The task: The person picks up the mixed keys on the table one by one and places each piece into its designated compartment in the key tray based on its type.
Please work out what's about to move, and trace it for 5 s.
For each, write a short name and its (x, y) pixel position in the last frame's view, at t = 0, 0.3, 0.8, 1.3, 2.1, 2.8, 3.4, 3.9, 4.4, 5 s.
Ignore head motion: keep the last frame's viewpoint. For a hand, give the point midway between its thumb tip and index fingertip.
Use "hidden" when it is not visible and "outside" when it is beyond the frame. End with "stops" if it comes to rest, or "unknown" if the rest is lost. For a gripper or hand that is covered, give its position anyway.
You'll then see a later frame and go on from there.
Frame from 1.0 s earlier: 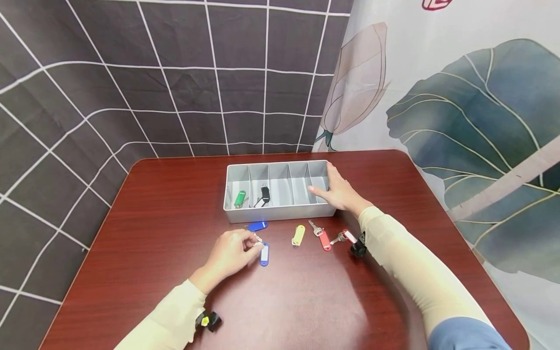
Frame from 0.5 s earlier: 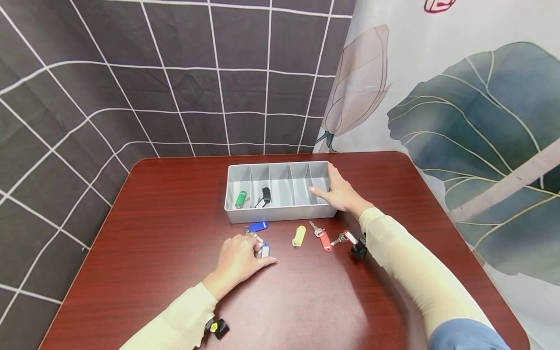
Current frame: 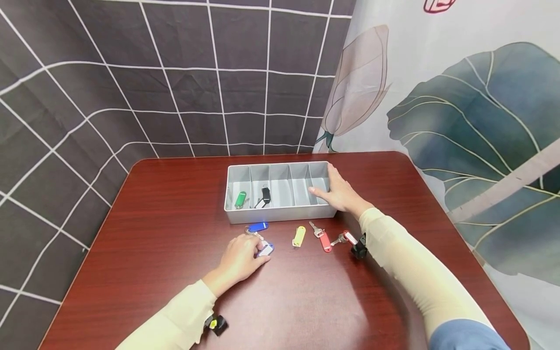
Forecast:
key with blue tag: (266, 250) (268, 251) (267, 252) (270, 248) (275, 225) (283, 191) (285, 184) (282, 188) (284, 186) (275, 189)
left hand: (269, 257) (268, 258) (267, 257) (269, 251) (274, 223) (280, 186) (283, 178) stops

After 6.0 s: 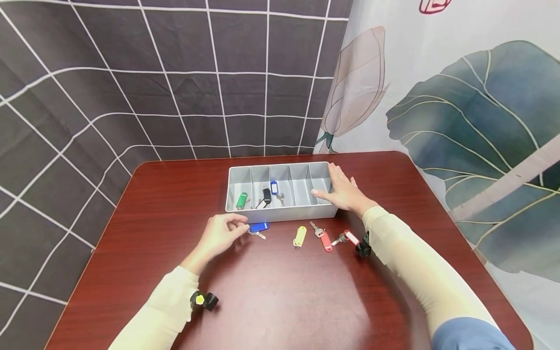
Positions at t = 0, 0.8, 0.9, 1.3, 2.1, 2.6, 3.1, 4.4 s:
key with blue tag: (258, 227) (260, 229) (260, 230) (261, 232) (261, 233) (261, 233) (261, 233) (277, 209)
left hand: (251, 225) (259, 232) (260, 234) (261, 238) (259, 236) (257, 235) (258, 234) (272, 211)

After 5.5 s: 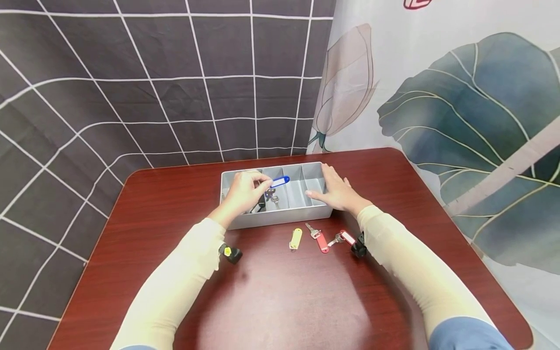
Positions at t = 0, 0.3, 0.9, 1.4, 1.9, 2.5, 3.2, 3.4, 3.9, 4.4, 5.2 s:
key with blue tag: (278, 182) (275, 182) (275, 185) (275, 187) (278, 194) stops
left hand: (275, 181) (272, 181) (272, 184) (271, 186) (271, 185) (261, 185) (242, 186) (244, 188) unknown

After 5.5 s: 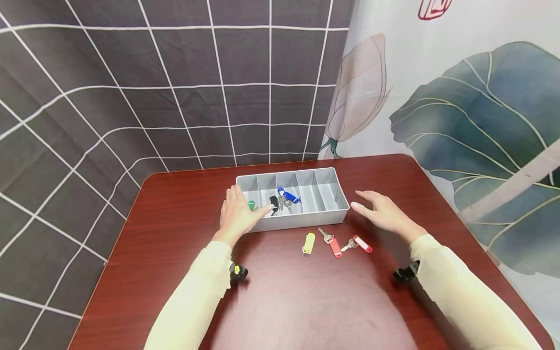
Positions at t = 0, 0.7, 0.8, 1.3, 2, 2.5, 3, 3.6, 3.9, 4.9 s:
key with red tag: (361, 242) (361, 242) (361, 242) (360, 241) (359, 236) (361, 235) (360, 234) (359, 233) (358, 232) (352, 218)
right hand: (359, 199) (372, 231) (371, 235) (366, 242) (369, 240) (371, 240) (369, 237) (369, 233) (369, 232) (364, 217)

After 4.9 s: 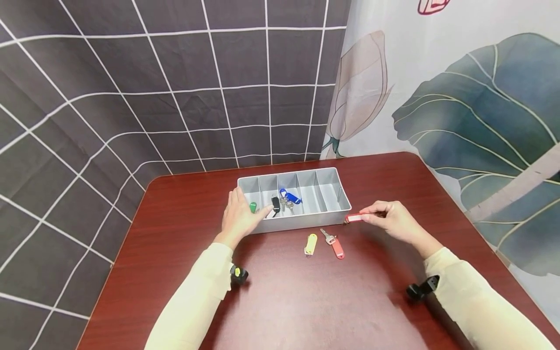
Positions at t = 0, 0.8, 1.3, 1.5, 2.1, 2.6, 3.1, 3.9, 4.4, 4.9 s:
key with red tag: (353, 219) (337, 189) (321, 186) (316, 188) (313, 193) (312, 199) (315, 206) stops
right hand: (366, 217) (349, 188) (332, 184) (327, 187) (324, 190) (321, 192) (323, 191) (346, 213) (349, 231) (341, 241)

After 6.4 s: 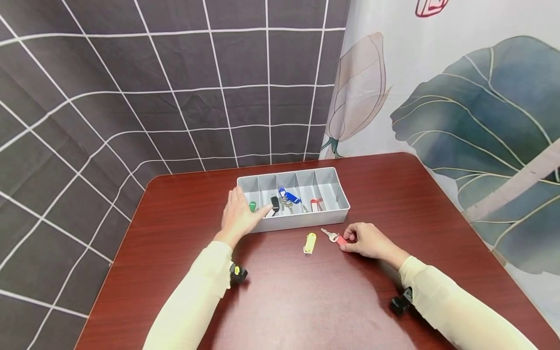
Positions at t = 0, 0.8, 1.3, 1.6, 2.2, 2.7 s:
key with red tag: (340, 240) (341, 240) (342, 241) (339, 233) (337, 222) (333, 210)
right hand: (349, 246) (352, 248) (350, 244) (347, 236) (344, 224) (341, 210)

